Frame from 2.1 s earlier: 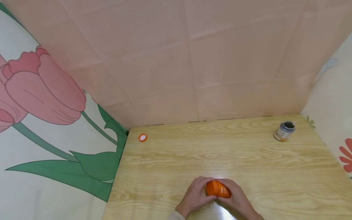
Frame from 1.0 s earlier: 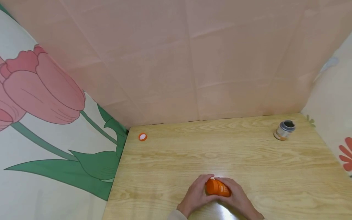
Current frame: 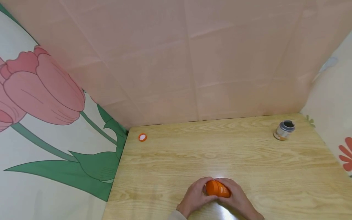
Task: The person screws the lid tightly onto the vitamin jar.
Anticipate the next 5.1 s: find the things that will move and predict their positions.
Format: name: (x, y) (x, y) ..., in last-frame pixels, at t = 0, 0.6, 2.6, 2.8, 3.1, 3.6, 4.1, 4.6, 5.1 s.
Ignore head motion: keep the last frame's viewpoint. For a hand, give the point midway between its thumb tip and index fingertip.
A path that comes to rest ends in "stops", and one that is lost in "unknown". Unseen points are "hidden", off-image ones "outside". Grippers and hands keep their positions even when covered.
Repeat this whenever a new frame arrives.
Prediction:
orange vitamin bottle: (222, 189) (223, 190) hidden (225, 190) (225, 190) (225, 191) (217, 187) (207, 186) (193, 187)
orange bottle cap: (211, 188) (212, 187) (213, 190) (213, 189) (214, 188) (215, 188) (209, 185) (201, 184) (190, 182)
left hand: (223, 188) (224, 189) (224, 190) (225, 191) (226, 190) (226, 189) (220, 186) (210, 184) (199, 182)

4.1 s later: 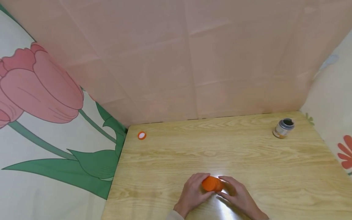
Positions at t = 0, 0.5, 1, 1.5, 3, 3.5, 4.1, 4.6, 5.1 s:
orange vitamin bottle: (217, 185) (207, 184) (192, 185) (180, 183) (151, 188) (145, 193) stops
orange bottle cap: (209, 183) (200, 182) (190, 180) (175, 180) (144, 186) (138, 190) (135, 193) stops
left hand: (219, 184) (210, 182) (199, 180) (183, 179) (152, 184) (145, 190) (143, 192) (142, 189) (142, 182)
right hand: (225, 186) (226, 186) (229, 186) (231, 185) (233, 185) (234, 185) (235, 185) stops

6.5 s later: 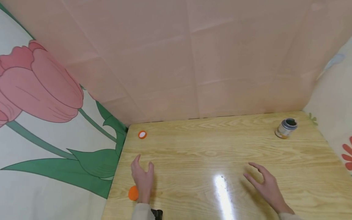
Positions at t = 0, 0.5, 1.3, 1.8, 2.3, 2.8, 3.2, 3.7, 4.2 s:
left hand: (152, 159) (153, 153) (154, 146) (154, 142) (153, 140) (152, 138) (151, 135) (151, 133) unknown
right hand: (253, 169) (260, 165) (271, 153) (276, 147) (281, 143) (282, 139) (286, 135) (292, 133) unknown

